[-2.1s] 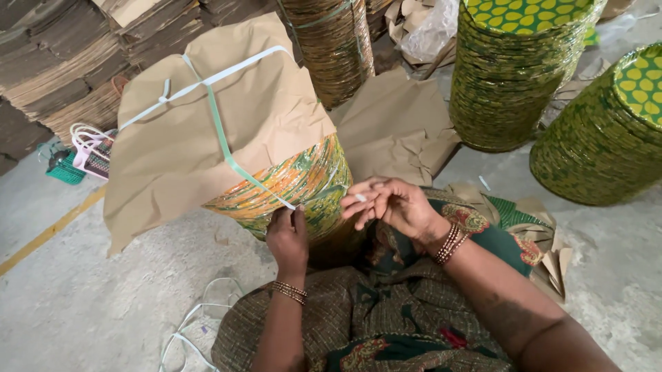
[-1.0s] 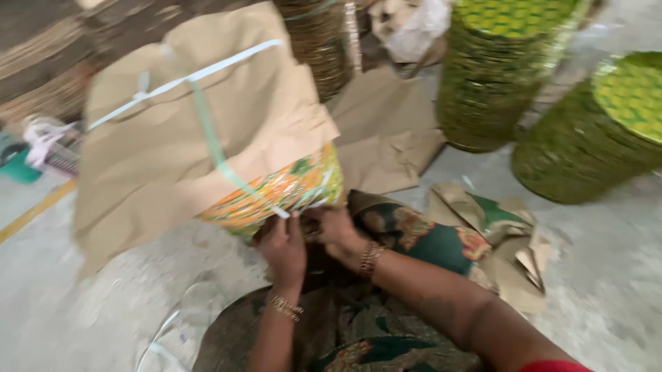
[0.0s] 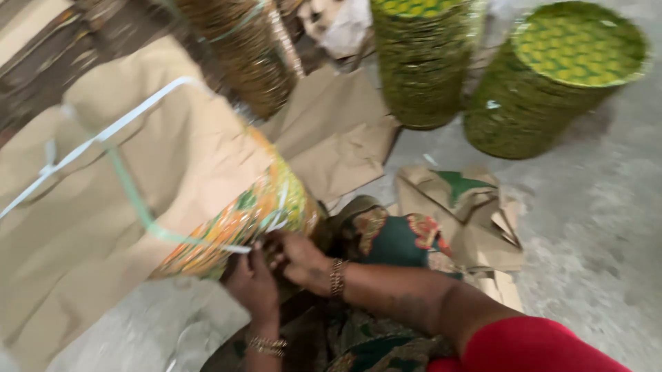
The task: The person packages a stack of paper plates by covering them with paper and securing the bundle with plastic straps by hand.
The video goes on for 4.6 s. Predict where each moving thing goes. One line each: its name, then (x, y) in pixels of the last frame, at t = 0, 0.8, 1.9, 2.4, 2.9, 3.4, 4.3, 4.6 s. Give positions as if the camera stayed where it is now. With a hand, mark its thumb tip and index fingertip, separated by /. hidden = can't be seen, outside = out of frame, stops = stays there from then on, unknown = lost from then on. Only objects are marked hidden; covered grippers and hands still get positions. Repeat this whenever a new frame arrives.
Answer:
light green plastic strap: (155, 229) (185, 216) (185, 211) (184, 208) (180, 205) (188, 200) stops
left hand: (257, 244)/(256, 245) (259, 250)/(257, 245) (257, 249)/(257, 245) (252, 249)/(252, 243) (250, 249)/(250, 243) (267, 250)/(264, 245) (275, 249)/(266, 243) (260, 248)/(260, 242)
right hand: (272, 237)/(264, 240) (275, 232)/(273, 240) (280, 273)/(287, 281) (282, 254)/(277, 246) (268, 238)/(268, 238) (250, 269)/(254, 271) (237, 320)/(240, 317) (280, 237)/(276, 245)

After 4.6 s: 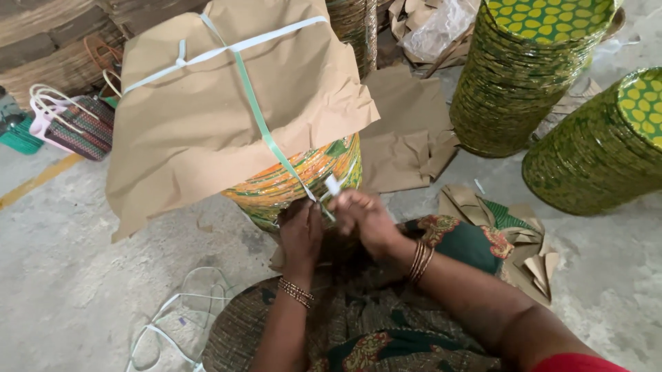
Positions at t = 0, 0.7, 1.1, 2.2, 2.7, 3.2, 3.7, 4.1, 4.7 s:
light green plastic strap: (270, 142) (264, 145) (263, 146) (259, 143) (258, 140) (254, 138) (242, 143) (246, 143) (267, 145)
right hand: (340, 202)/(333, 209) (336, 196)/(330, 190) (338, 207)/(320, 192) (327, 204)/(321, 190) (328, 204)/(320, 194) (330, 206)/(318, 193) (325, 211)/(321, 201) (319, 216)/(316, 207) (299, 231)/(300, 223)

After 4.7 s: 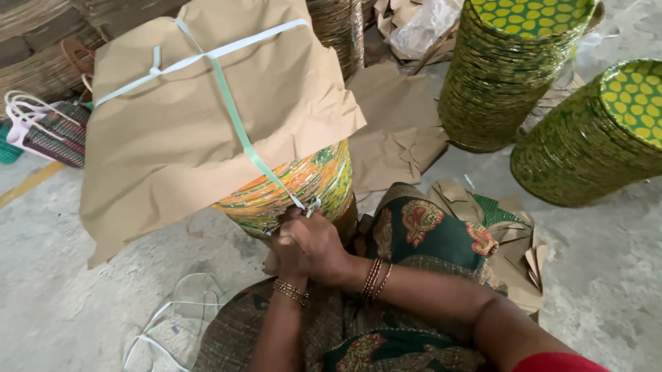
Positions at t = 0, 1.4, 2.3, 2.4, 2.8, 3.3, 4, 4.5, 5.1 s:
light green plastic strap: (251, 154) (267, 172) (254, 145) (257, 138) (267, 136) (276, 129) (265, 135) (267, 132) (274, 129)
left hand: (310, 224)/(306, 214) (297, 234)/(313, 224) (308, 220)/(310, 217) (319, 215)/(308, 197) (316, 212)/(306, 198) (313, 209)/(308, 205) (304, 208)/(302, 211) (301, 204)/(296, 196) (302, 202)/(305, 196)
right hand: (286, 241)/(287, 233) (271, 263)/(268, 263) (281, 228)/(271, 225) (302, 197)/(292, 195) (335, 165)/(332, 161) (323, 198)/(323, 189) (300, 204)/(300, 192) (313, 187)/(313, 185) (310, 186)/(311, 182)

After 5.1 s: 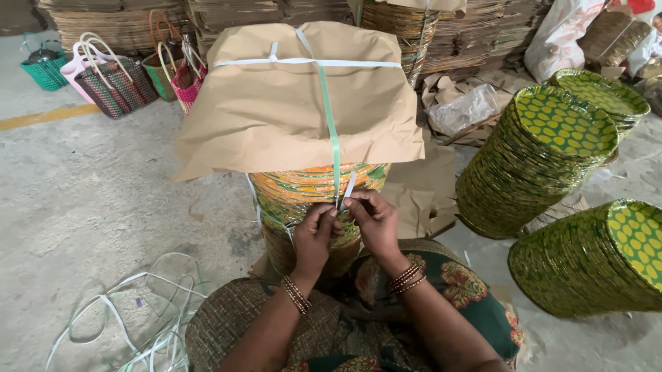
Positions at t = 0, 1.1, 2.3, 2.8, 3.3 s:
right hand: (348, 202)/(349, 199) (342, 201)/(345, 196) (339, 208)/(335, 200) (331, 211)/(330, 198) (358, 194)/(360, 179)

